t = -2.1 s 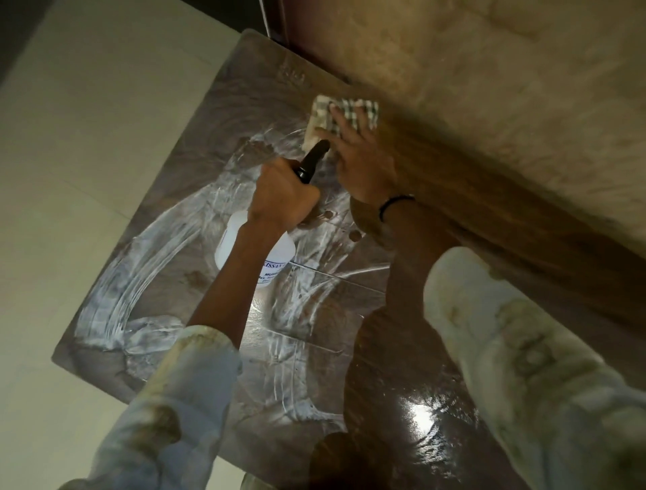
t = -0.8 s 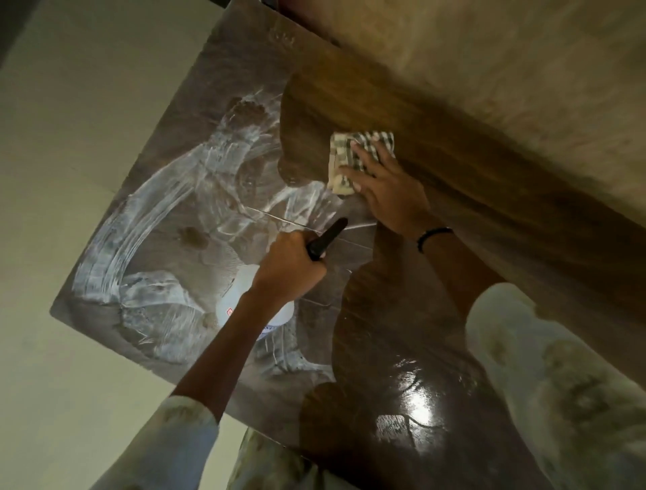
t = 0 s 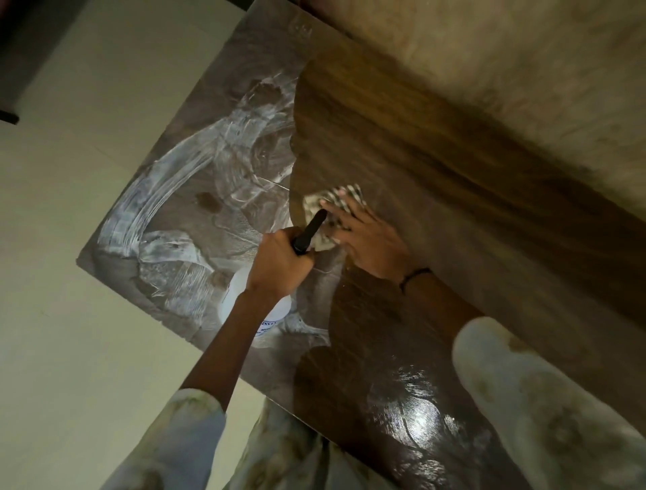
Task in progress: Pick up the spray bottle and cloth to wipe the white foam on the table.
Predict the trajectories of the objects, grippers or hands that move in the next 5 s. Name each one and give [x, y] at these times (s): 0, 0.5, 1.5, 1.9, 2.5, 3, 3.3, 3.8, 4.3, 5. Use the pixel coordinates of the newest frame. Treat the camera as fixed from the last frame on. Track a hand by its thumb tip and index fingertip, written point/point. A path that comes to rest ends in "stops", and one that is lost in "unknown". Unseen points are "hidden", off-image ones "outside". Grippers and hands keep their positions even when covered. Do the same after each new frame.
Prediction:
white spray bottle with black trigger: [268, 289] [263, 316] [221, 388] [215, 398] [197, 393] [184, 399] [183, 407] [179, 425] [152, 419] [114, 394]
folded checkered cloth: [332, 213] [321, 204] [336, 246] [336, 247] [297, 314] [272, 305] [328, 295] [315, 356] [267, 360] [208, 325]
left hand: [304, 248]/[303, 256] [297, 276]/[298, 279] [264, 364]/[271, 354] [257, 372]/[259, 371] [233, 365]/[236, 364] [223, 367]/[226, 367] [226, 388]/[234, 379] [234, 430]/[239, 416] [195, 399]/[200, 393] [151, 362]/[172, 338]
right hand: [345, 239]/[321, 226] [326, 230]/[302, 212] [336, 267]/[322, 250] [333, 267]/[321, 249] [306, 342]/[282, 321] [277, 333]/[253, 312] [334, 324]/[312, 296] [318, 383]/[296, 357] [274, 395]/[243, 367] [220, 357]/[188, 335]

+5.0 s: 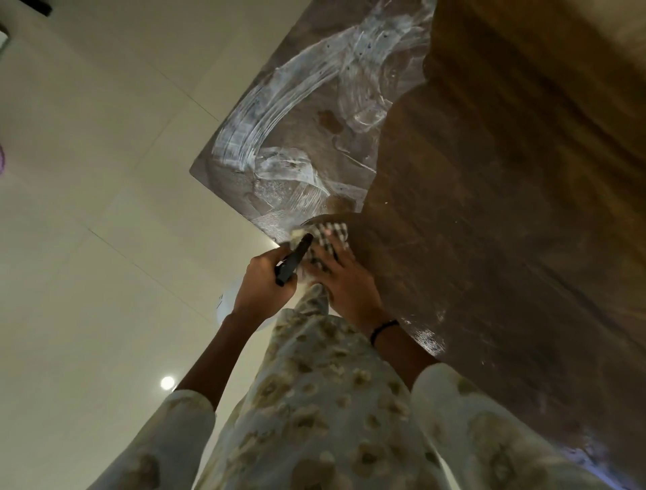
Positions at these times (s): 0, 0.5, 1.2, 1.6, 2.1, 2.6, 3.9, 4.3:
white spray bottle with black trigger: [254, 298] [245, 299] [228, 284] [221, 278] [203, 268] [195, 257] [264, 237] [303, 242]
folded checkered cloth: [320, 248] [354, 242] [307, 223] [259, 202] [298, 173] [221, 163] [327, 217] [400, 198]
left hand: [288, 273]/[300, 254] [271, 273]/[276, 275] [250, 248]/[256, 244] [242, 240]/[245, 240] [216, 220]/[210, 230] [206, 211]/[211, 214] [294, 194]/[297, 192] [341, 220]/[337, 225]
right hand: [329, 279]/[303, 255] [361, 264]/[338, 249] [333, 243]/[298, 234] [282, 232]/[253, 223] [315, 193]/[287, 182] [250, 195]/[216, 183] [353, 234]/[318, 227] [407, 223]/[386, 199]

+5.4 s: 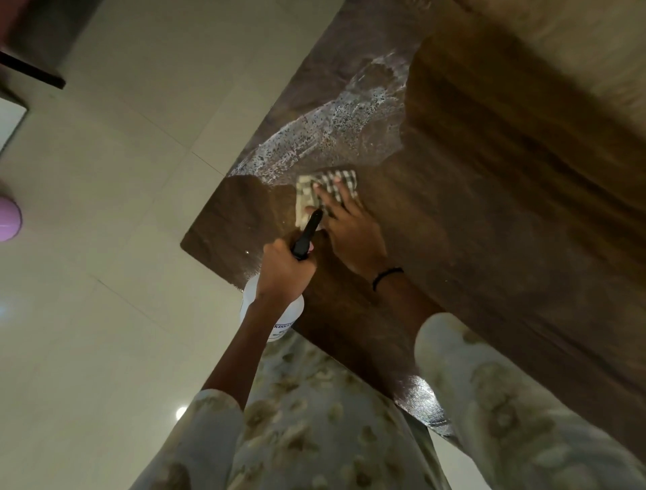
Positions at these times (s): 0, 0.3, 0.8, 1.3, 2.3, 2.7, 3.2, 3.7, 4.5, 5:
white spray bottle with black trigger: [279, 293] [260, 283] [220, 259] [206, 238] [214, 211] [282, 205] [286, 195] [273, 178] [248, 172] [242, 157]
folded checkered cloth: [326, 197] [363, 223] [339, 175] [301, 185] [282, 160] [402, 177] [419, 136] [404, 139] [388, 111] [309, 91]
left hand: [309, 251]/[309, 251] [293, 240]/[294, 246] [250, 216]/[248, 225] [238, 191]/[239, 196] [256, 176]/[250, 182] [337, 180]/[334, 179] [335, 164]/[330, 167] [322, 145]/[316, 153] [284, 133]/[281, 139] [278, 118]/[275, 121]
right hand: [335, 225]/[311, 208] [368, 249]/[348, 226] [338, 197]/[324, 181] [315, 207]/[290, 194] [291, 192]/[272, 174] [401, 203]/[386, 179] [410, 160]/[402, 135] [400, 164]/[387, 141] [385, 132]/[372, 118] [314, 126]/[297, 103]

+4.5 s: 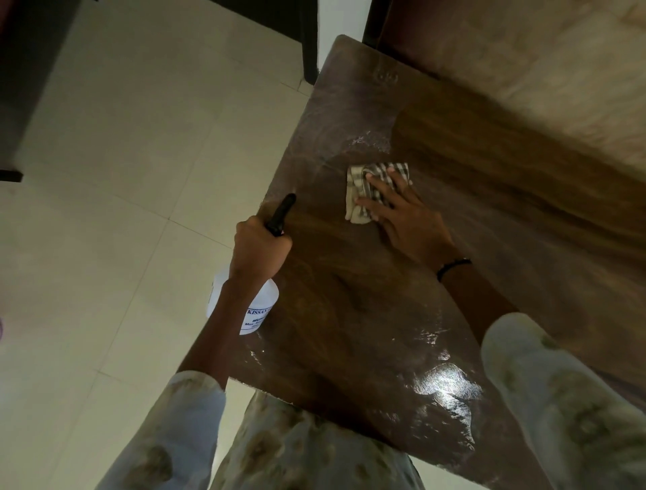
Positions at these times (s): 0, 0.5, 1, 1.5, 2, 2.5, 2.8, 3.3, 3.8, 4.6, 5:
white spray bottle with black trigger: [251, 284] [243, 274] [241, 251] [287, 208] [292, 172] [277, 164] [270, 166] [273, 173] [272, 204] [254, 276] [242, 274]
folded checkered cloth: [376, 190] [294, 181] [300, 152] [401, 162] [412, 126] [342, 111] [367, 66] [343, 63] [448, 130] [314, 140] [294, 158]
left hand: [279, 234]/[278, 243] [270, 223]/[270, 231] [271, 199]/[269, 207] [338, 171]/[333, 173] [339, 128]/[328, 125] [318, 120]/[314, 121] [314, 114]/[311, 117] [315, 121]/[313, 125] [312, 153]/[306, 160] [291, 223]/[284, 229] [277, 221]/[271, 229]
right hand: [378, 212]/[361, 196] [305, 213]/[283, 195] [305, 183]/[287, 165] [400, 184]/[385, 166] [409, 150]/[394, 129] [344, 142]/[326, 123] [355, 91]/[350, 64] [328, 90]/[323, 61] [427, 149]/[432, 124] [315, 158]/[298, 137] [292, 185]/[279, 158]

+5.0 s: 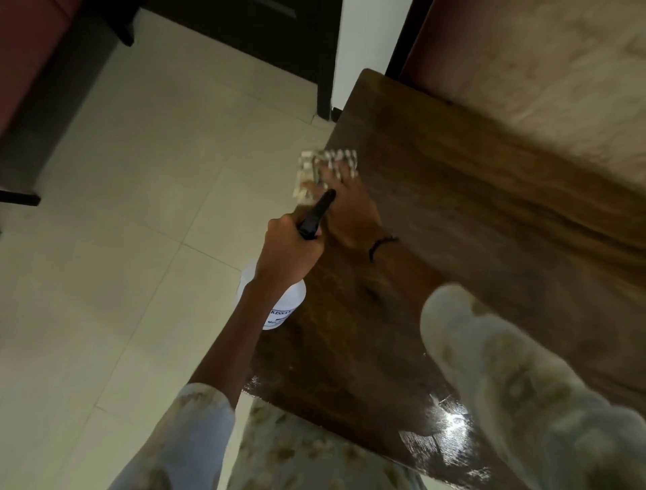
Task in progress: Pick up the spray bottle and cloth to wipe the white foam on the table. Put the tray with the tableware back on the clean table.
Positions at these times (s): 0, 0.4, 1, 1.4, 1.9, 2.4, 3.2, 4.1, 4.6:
white spray bottle with black trigger: [279, 281] [275, 295] [263, 350] [260, 391] [215, 394] [234, 352] [260, 338] [252, 332] [252, 332]
folded checkered cloth: [325, 174] [409, 203] [326, 313] [449, 388] [290, 349] [339, 375] [312, 371] [314, 377] [314, 377]
left hand: [315, 229]/[308, 237] [317, 245]/[307, 255] [305, 330]/[297, 338] [308, 392]/[309, 390] [240, 409]/[249, 403] [246, 381]/[253, 361] [271, 390]/[258, 343] outside outside
right hand: [323, 199]/[310, 174] [398, 224]/[392, 205] [330, 343]/[310, 319] [434, 416]/[430, 383] [281, 381]/[264, 353] [344, 412]/[323, 385] [310, 410]/[290, 368] outside outside

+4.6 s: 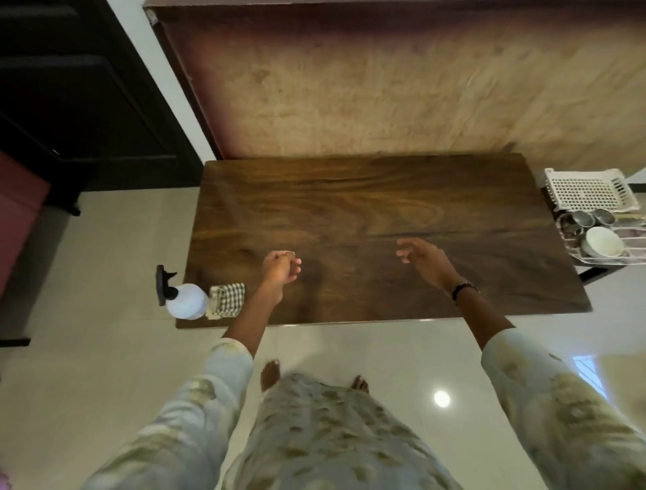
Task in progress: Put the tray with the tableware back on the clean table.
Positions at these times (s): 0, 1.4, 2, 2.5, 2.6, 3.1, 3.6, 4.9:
brick-patterned tray with tableware: [609, 238] [609, 238] [609, 238] [609, 240] [608, 241] [620, 248] [604, 235] [436, 217]
left hand: [293, 255]/[294, 254] [544, 235]/[556, 233] [603, 253]/[604, 258] [586, 255]/[578, 255] [584, 256]/[583, 251] [583, 267]/[577, 267] [561, 260]/[552, 254] [388, 246]/[375, 236]
right hand: [411, 256]/[399, 246] [610, 226]/[598, 221] outside outside outside outside outside [497, 198]/[500, 196]

